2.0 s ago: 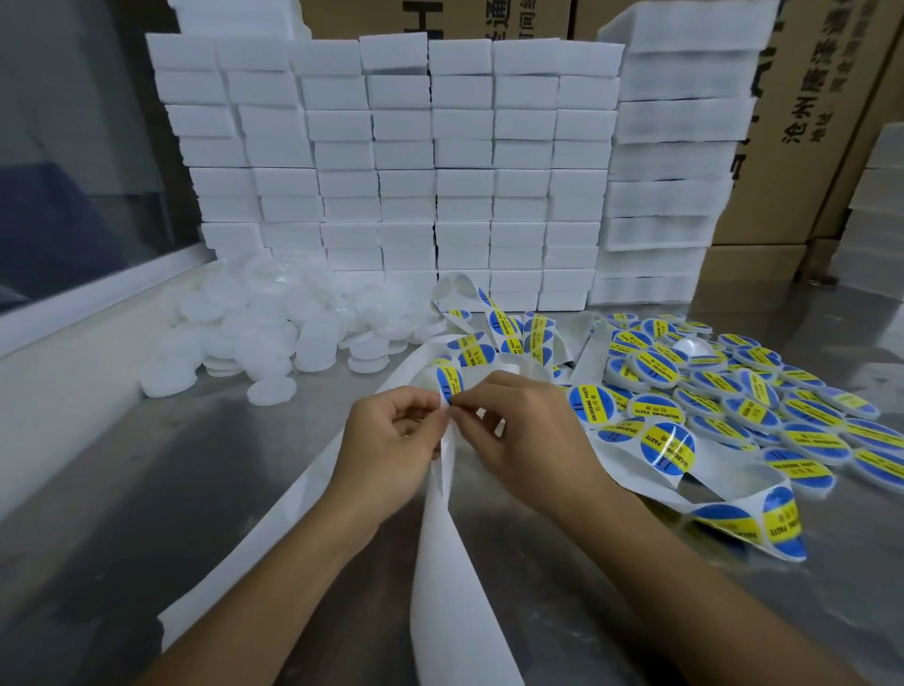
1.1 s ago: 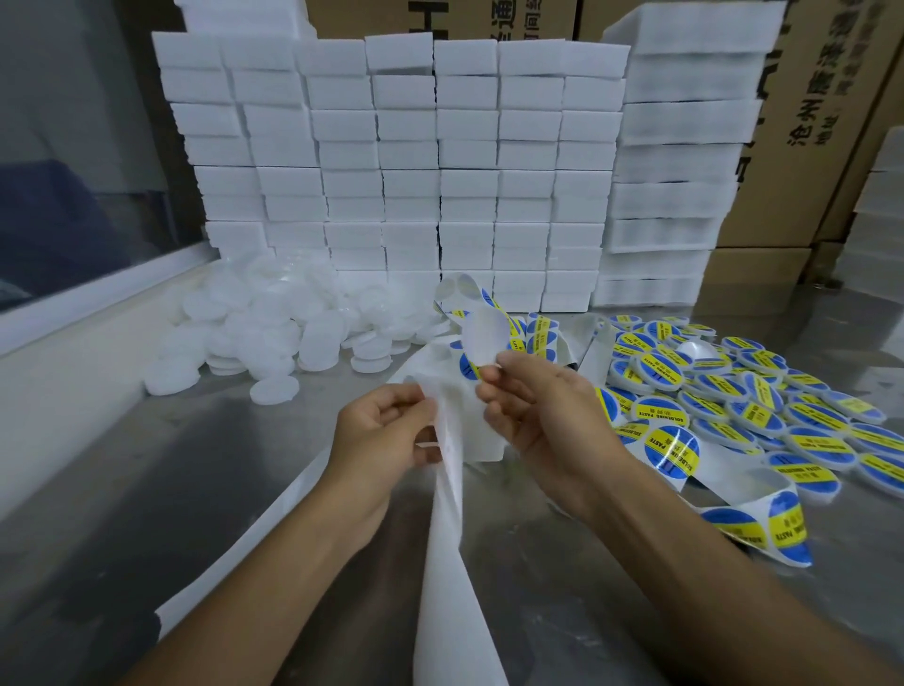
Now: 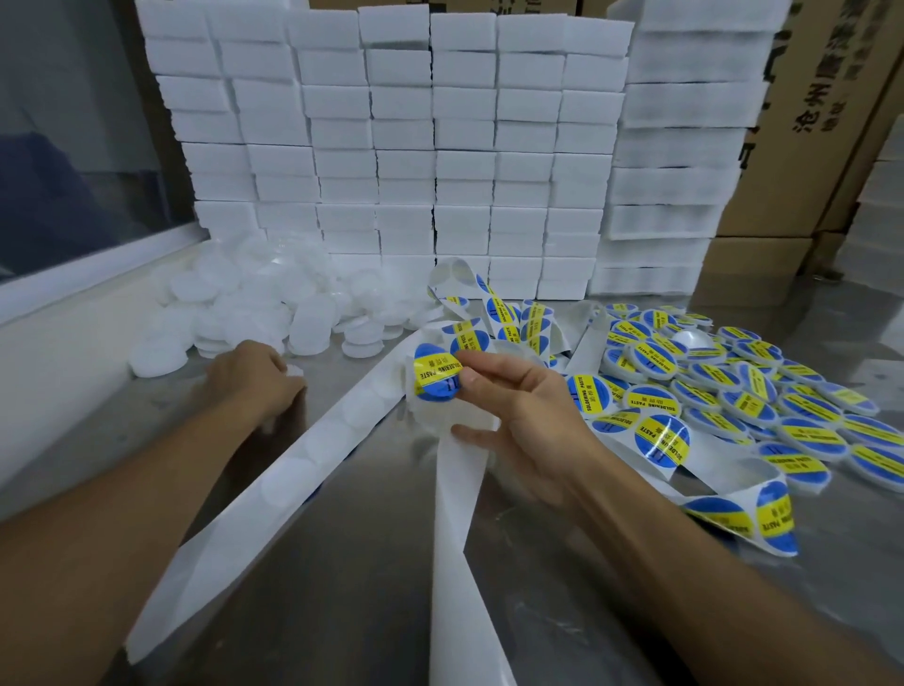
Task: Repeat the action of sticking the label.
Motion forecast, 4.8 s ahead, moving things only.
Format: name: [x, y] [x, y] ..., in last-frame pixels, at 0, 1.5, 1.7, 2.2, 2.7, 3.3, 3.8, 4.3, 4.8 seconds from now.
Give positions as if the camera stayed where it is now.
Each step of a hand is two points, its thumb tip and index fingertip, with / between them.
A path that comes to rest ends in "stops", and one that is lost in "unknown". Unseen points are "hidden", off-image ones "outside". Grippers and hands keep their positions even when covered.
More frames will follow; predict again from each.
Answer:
round blue and yellow label: [438, 376] [478, 339] [459, 348] [438, 370] [438, 372] [449, 374] [448, 366] [466, 381] [437, 382]
round translucent plastic lid: [284, 373] [425, 371] [428, 372] [435, 372] [436, 374] [448, 374] [446, 367] [465, 382] [436, 384]
left hand: [298, 372]/[287, 372] [412, 389]/[413, 381] [411, 391]/[405, 381] [418, 387]/[413, 378] [421, 389]/[413, 379] [437, 389]/[423, 371] [436, 381]/[443, 348] [449, 393]/[460, 363] [416, 378]/[430, 361]
right hand: [454, 377]/[449, 357] [494, 342]/[487, 348] [479, 348]/[468, 345] [457, 362]/[452, 363] [459, 370]/[459, 373] [463, 369]/[466, 383] [454, 362]/[459, 346] [471, 346]/[477, 376] [450, 381]/[455, 362]

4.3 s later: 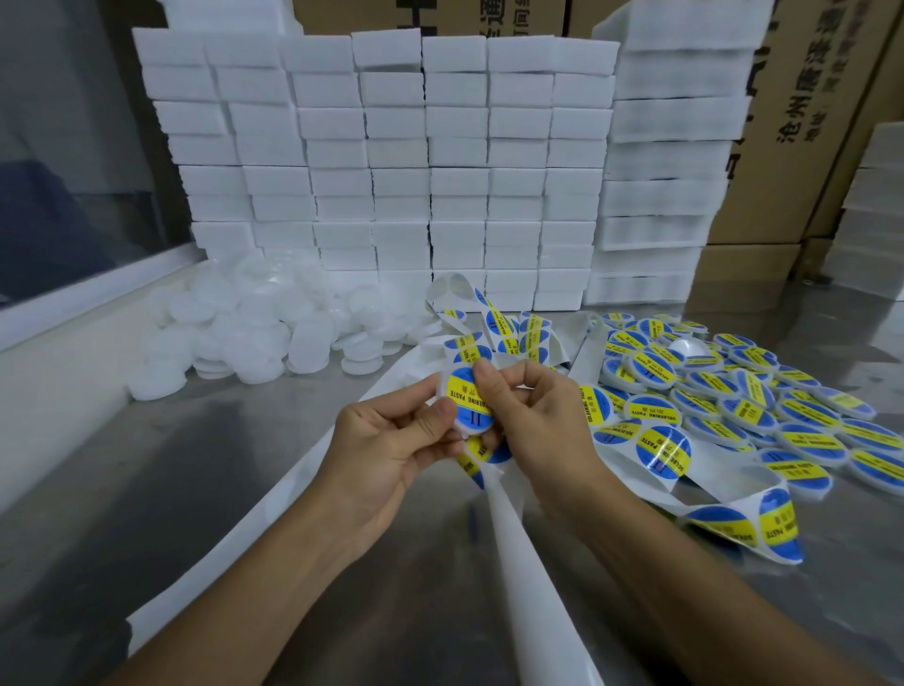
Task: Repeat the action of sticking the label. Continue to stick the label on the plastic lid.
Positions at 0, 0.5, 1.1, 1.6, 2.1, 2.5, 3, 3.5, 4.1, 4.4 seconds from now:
white backing strip with round labels: [497, 474] [497, 474] [497, 474] [460, 440] [426, 423] [439, 437] [450, 428] [439, 436] [443, 443] [444, 428]
round blue and yellow label: [470, 399] [440, 401] [462, 386] [466, 359] [531, 369] [640, 360] stops
round translucent plastic lid: [469, 400] [438, 402] [462, 387] [466, 359] [531, 370] [640, 363] stops
round blue and yellow label: hidden hidden hidden [456, 427] [394, 404] [422, 400] [437, 385] [436, 388] [441, 396] [486, 381]
left hand: [453, 410]/[462, 379] [419, 395]/[432, 378] [417, 375]/[415, 407] [452, 410]/[465, 406] [388, 396]/[395, 379] [412, 388]/[378, 393] [433, 421]/[426, 376] [430, 405]/[428, 380] [435, 412]/[435, 397] [423, 416]/[423, 401]
right hand: [473, 362]/[479, 392] [453, 398]/[457, 378] [474, 372]/[483, 374] [463, 373]/[473, 362] [541, 347]/[548, 341] [630, 370]/[659, 359] [544, 355]/[544, 341] [445, 408]/[443, 406] [449, 411]/[461, 417] [509, 386]/[506, 394]

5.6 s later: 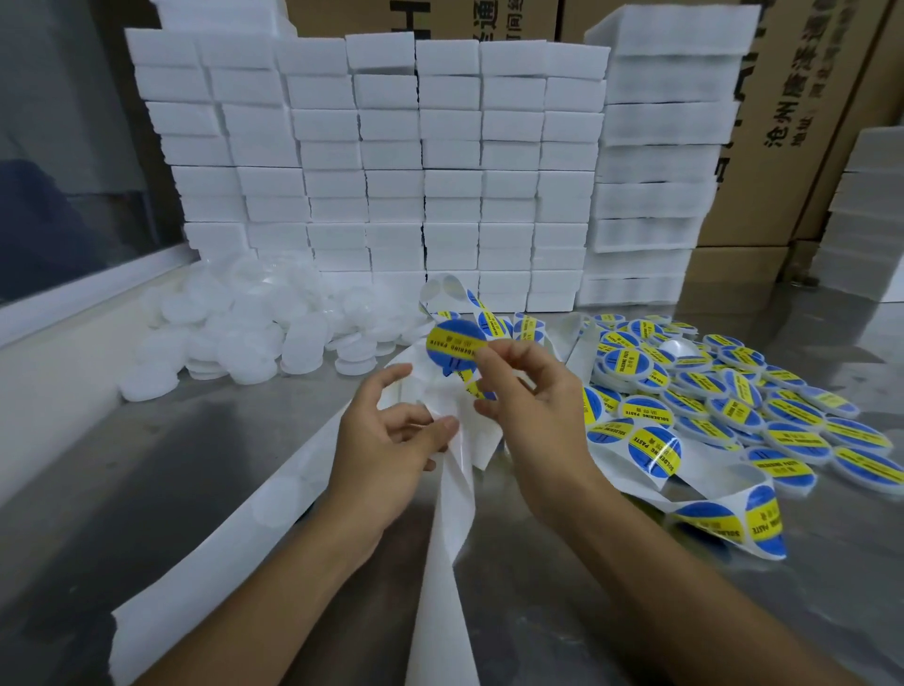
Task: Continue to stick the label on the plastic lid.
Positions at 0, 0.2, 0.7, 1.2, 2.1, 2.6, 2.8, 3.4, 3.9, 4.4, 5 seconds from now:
white backing strip with round labels: [455, 446] [453, 477] [464, 487] stops
round blue and yellow label: [456, 345] [435, 336] [449, 351] [445, 352] [464, 361] [451, 378] [430, 398] [427, 403] [442, 408] [436, 403] [454, 419]
round translucent plastic lid: [355, 365] [355, 365] [360, 367] [363, 368] [437, 404] [416, 403] [421, 403] [424, 405] [439, 411] [433, 406] [450, 421]
left hand: [453, 418]/[420, 369] [420, 429]/[435, 413] [364, 361]/[355, 339] [356, 376]/[352, 383] [425, 413]/[425, 397] [402, 415]/[396, 405] [409, 413]/[406, 402] [413, 414]/[407, 404] [427, 424]/[422, 412] [430, 422]/[439, 391] [433, 426]/[449, 392]
right hand: [475, 355]/[473, 359] [445, 371]/[445, 356] [478, 367]/[457, 366] [498, 356]/[456, 367] [441, 406]/[470, 366] [463, 387]/[462, 390] [448, 399]/[441, 403] [441, 404]/[441, 407] [454, 403]/[455, 414] [432, 416]/[449, 385] [467, 399]/[457, 400]

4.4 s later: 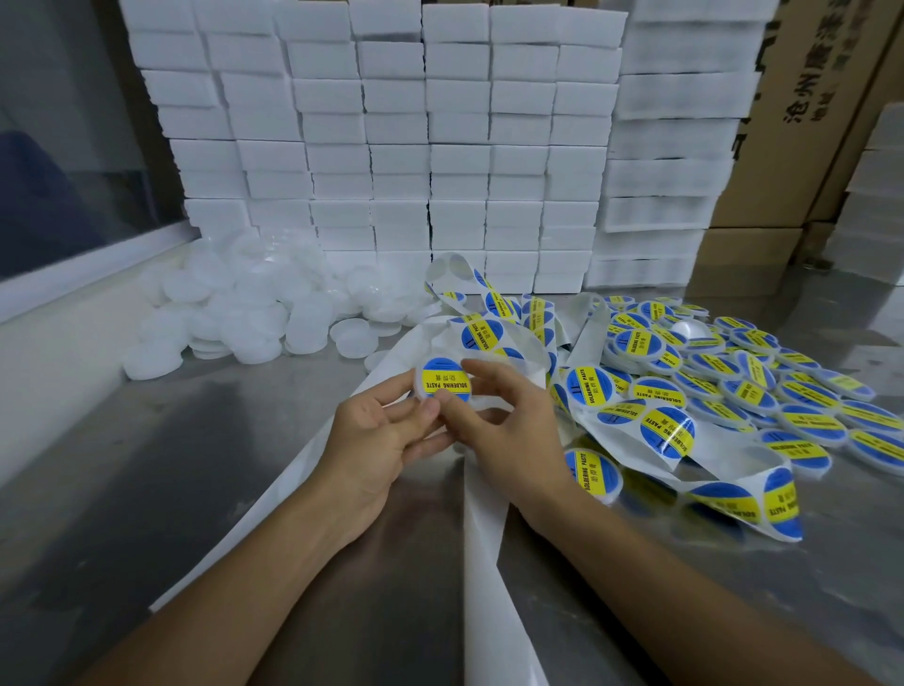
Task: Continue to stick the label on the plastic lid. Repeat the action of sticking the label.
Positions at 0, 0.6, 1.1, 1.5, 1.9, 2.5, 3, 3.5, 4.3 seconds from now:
white backing strip with round labels: [483, 474] [483, 474] [483, 474] [483, 474] [483, 474] [483, 474] [451, 454] [451, 433] [421, 418]
round blue and yellow label: [445, 382] [463, 398] [471, 409] [451, 405] [457, 411] [465, 409] [464, 396] [500, 346] hidden
round translucent plastic lid: [444, 383] [462, 400] [470, 411] [451, 407] [457, 412] [465, 410] [464, 397] [500, 347] hidden
left hand: [439, 401]/[448, 370] [442, 404]/[459, 370] [446, 407]/[467, 380] [422, 391]/[449, 380] [430, 384]/[456, 395] [442, 397]/[457, 380] [419, 387]/[428, 384] [438, 436]/[440, 408] [417, 419]/[435, 391]
right hand: [441, 394]/[458, 363] [476, 377]/[466, 379] [483, 369]/[490, 402] [454, 386]/[463, 383] [473, 376]/[485, 399] [452, 375]/[490, 403] [482, 374]/[454, 390] [516, 323]/[513, 317] [615, 336]/[617, 291]

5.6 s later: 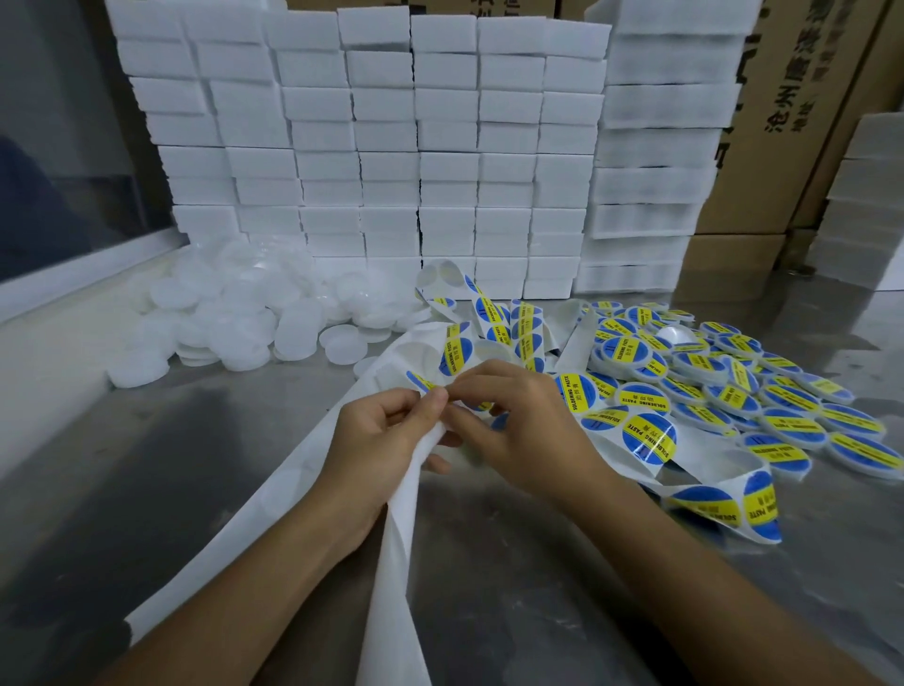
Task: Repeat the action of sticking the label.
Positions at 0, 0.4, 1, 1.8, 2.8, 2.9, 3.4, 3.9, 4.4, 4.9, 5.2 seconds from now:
white backing strip with round labels: [428, 431] [444, 422] [459, 435] [445, 446] stops
round blue and yellow label: [421, 383] [449, 390] [444, 360] [460, 352] [465, 327] [465, 326] [465, 338] [435, 381] [433, 385] [438, 389] [442, 387]
round translucent plastic lid: [366, 368] [366, 368] [366, 368] [367, 372] [441, 377] [439, 376] [411, 379] [429, 384] [430, 386] [437, 391] [440, 389]
left hand: [443, 392]/[455, 413] [436, 411]/[429, 437] [458, 417]/[478, 413] [380, 378]/[358, 378] [448, 407]/[420, 351] [433, 394]/[407, 358] [397, 398]/[391, 387] [410, 401]/[409, 384] [413, 403]/[410, 388] [424, 409]/[411, 392] [430, 413]/[417, 394]
right hand: [444, 404]/[434, 397] [461, 390]/[456, 392] [462, 377]/[458, 357] [468, 366]/[468, 361] [450, 381]/[473, 343] [454, 378]/[476, 342] [478, 351]/[476, 351] [455, 369]/[453, 375] [454, 375]/[455, 383] [457, 379]/[457, 379] [457, 377]/[464, 368]

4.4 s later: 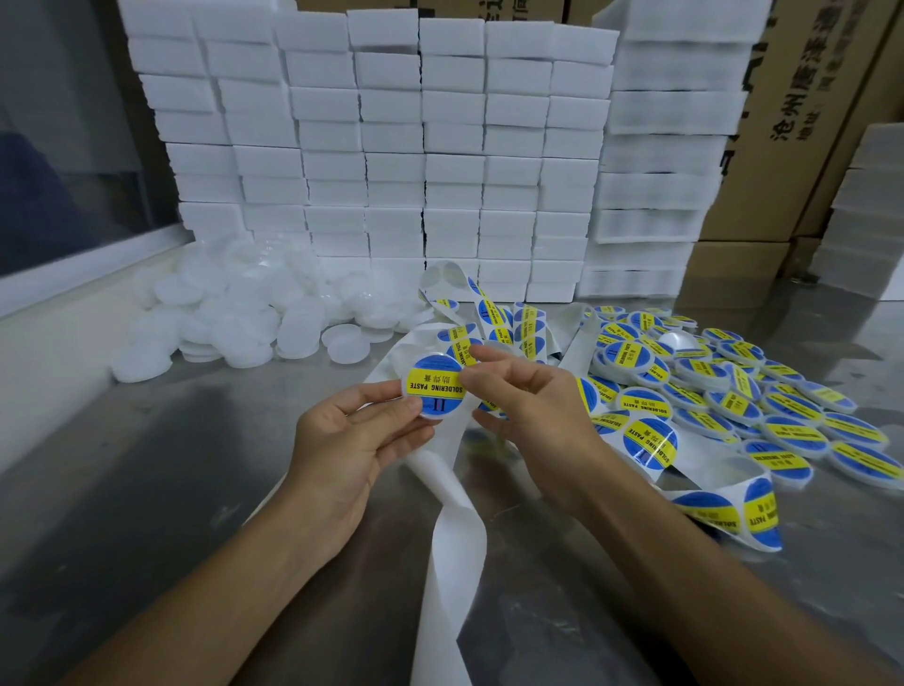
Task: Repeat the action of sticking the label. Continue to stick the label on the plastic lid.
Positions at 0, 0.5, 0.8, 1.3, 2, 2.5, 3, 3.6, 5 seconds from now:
round blue and yellow label: [435, 385] [440, 389] [443, 387] [445, 385] [459, 395] [465, 407] [432, 403] [432, 395] hidden
round translucent plastic lid: [432, 386] [438, 391] [442, 389] [443, 386] [457, 396] [462, 409] [431, 404] [432, 396] hidden
left hand: [414, 403]/[412, 388] [425, 409]/[413, 392] [432, 412]/[419, 393] [423, 402]/[429, 367] [436, 404]/[451, 377] [433, 411]/[441, 373] [398, 390]/[420, 371] [400, 379]/[415, 378] [412, 455]/[433, 395]
right hand: [456, 375]/[457, 383] [458, 379]/[459, 380] [459, 377]/[466, 368] [448, 383]/[456, 354] [464, 368]/[476, 388] [464, 357]/[503, 397] [433, 399]/[441, 378] [455, 381]/[441, 372] [574, 345]/[568, 345]

